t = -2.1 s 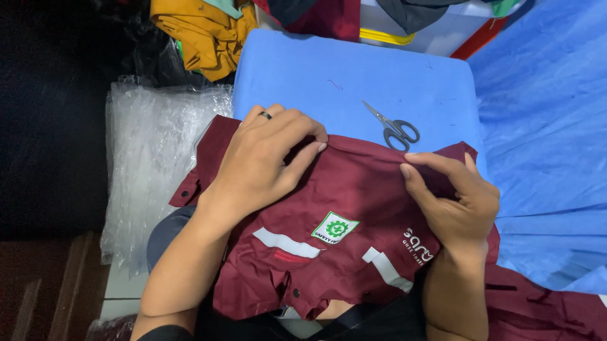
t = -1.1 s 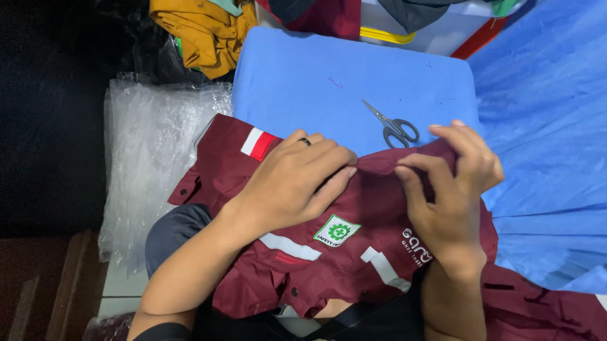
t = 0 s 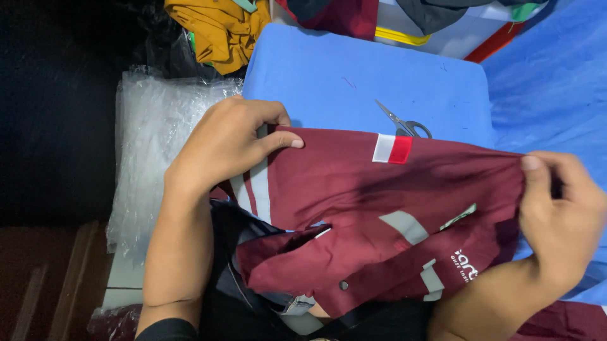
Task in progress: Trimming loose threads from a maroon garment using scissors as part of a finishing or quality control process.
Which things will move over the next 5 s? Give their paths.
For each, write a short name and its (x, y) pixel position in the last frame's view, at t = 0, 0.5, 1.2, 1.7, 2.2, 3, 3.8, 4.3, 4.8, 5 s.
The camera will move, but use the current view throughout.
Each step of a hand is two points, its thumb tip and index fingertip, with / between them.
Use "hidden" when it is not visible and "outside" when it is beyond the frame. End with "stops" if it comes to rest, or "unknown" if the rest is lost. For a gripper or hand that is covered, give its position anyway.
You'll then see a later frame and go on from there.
maroon work shirt with reflective stripes: (379, 213) (377, 215) (392, 219) (399, 231) (392, 230) (397, 233) (394, 233) (403, 244) (399, 241) (398, 242)
left hand: (303, 142)/(278, 139) (330, 142)/(304, 143) (294, 135)/(271, 132) (357, 165)/(328, 167) (348, 168)/(327, 154) (362, 168)/(359, 167) (358, 150)/(346, 116) (380, 169)/(379, 156) (381, 168)/(361, 168) (380, 176)/(365, 175)
right hand: (534, 159)/(528, 161) (422, 167)/(438, 132) (508, 167)/(503, 177) (397, 190)/(443, 121) (407, 175)/(402, 171) (415, 160)/(414, 160) (405, 159)/(402, 155) (380, 178)/(375, 174) (390, 166)/(373, 173) (393, 161)/(384, 182)

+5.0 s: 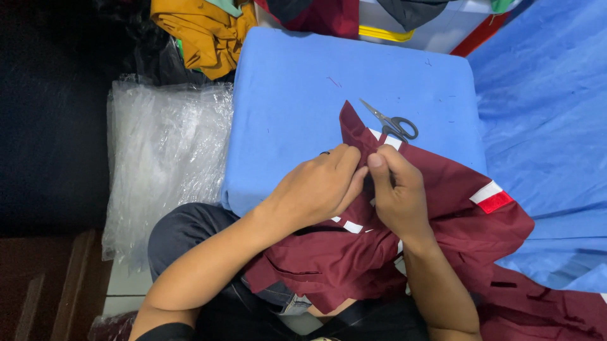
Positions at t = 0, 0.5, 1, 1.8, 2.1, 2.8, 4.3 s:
maroon work shirt with reflective stripes: (384, 237) (377, 237) (380, 229) (377, 224) (384, 226) (377, 223) (374, 230)
left hand: (362, 172)/(349, 171) (354, 170)/(347, 173) (358, 167)/(355, 181) (349, 154)/(360, 140) (360, 184)/(378, 170) (331, 133)/(337, 141) (356, 161)/(361, 149)
right hand: (376, 157)/(369, 178) (369, 161)/(367, 163) (413, 146)/(394, 166) (384, 160)/(379, 142) (413, 168)/(406, 104) (403, 147)/(414, 143) (365, 163)/(361, 160)

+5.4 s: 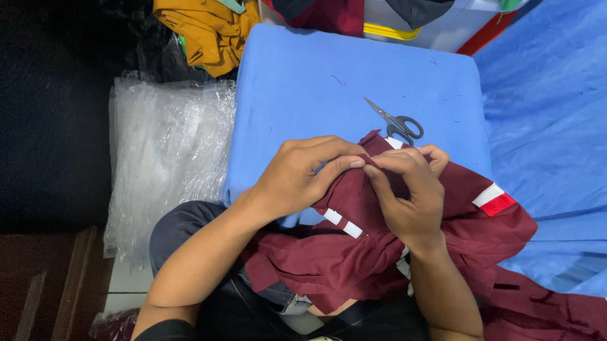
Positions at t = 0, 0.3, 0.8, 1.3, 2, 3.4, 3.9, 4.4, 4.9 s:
maroon work shirt with reflective stripes: (379, 232) (380, 232) (380, 226) (377, 227) (372, 224) (368, 222) (378, 224) stops
small black-handled scissors: (396, 124) (396, 124) (392, 122) (408, 123) (401, 172) (386, 186) (392, 172) (374, 168) (390, 157)
left hand: (358, 157)/(371, 154) (364, 167)/(368, 157) (354, 155)/(360, 144) (350, 148)/(352, 133) (351, 150)/(355, 151) (335, 162)/(354, 158) (338, 156)/(325, 165) (346, 150)/(357, 159) (341, 133)/(350, 120)
right hand: (369, 162)/(373, 159) (366, 165)/(371, 163) (399, 138)/(408, 134) (416, 140)/(428, 129) (397, 193)/(430, 183) (389, 200)/(415, 187) (391, 189)/(417, 182) (368, 177)/(382, 168) (382, 165)/(402, 165)

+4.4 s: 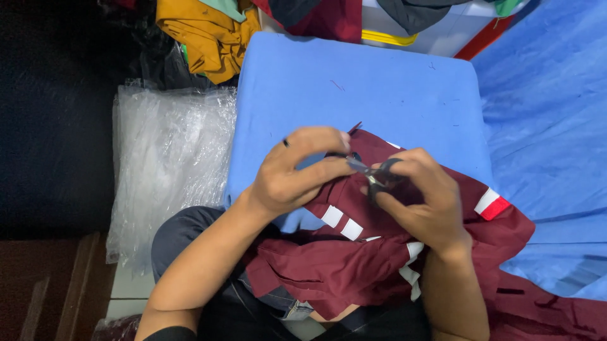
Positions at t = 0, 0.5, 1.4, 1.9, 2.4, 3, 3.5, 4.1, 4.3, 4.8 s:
small black-handled scissors: (374, 174) (390, 163) (395, 180) (392, 181) (388, 179) (398, 177) (401, 178) (393, 174) (395, 173) (394, 182)
left hand: (345, 157)/(356, 166) (341, 140)/(349, 127) (349, 166)/(360, 144) (347, 162)/(360, 141) (348, 164)/(360, 142) (345, 161)/(359, 141) (342, 156)/(349, 141) (345, 148)/(351, 141) (349, 152)/(352, 146) (342, 163)/(358, 155)
right hand: (369, 183)/(382, 174) (382, 171)/(402, 171) (401, 192)/(427, 188) (399, 191)/(424, 190) (398, 190)/(417, 186) (396, 185)/(423, 192) (405, 190)/(428, 189) (401, 187)/(422, 188) (404, 186)/(424, 187) (403, 196)/(425, 191)

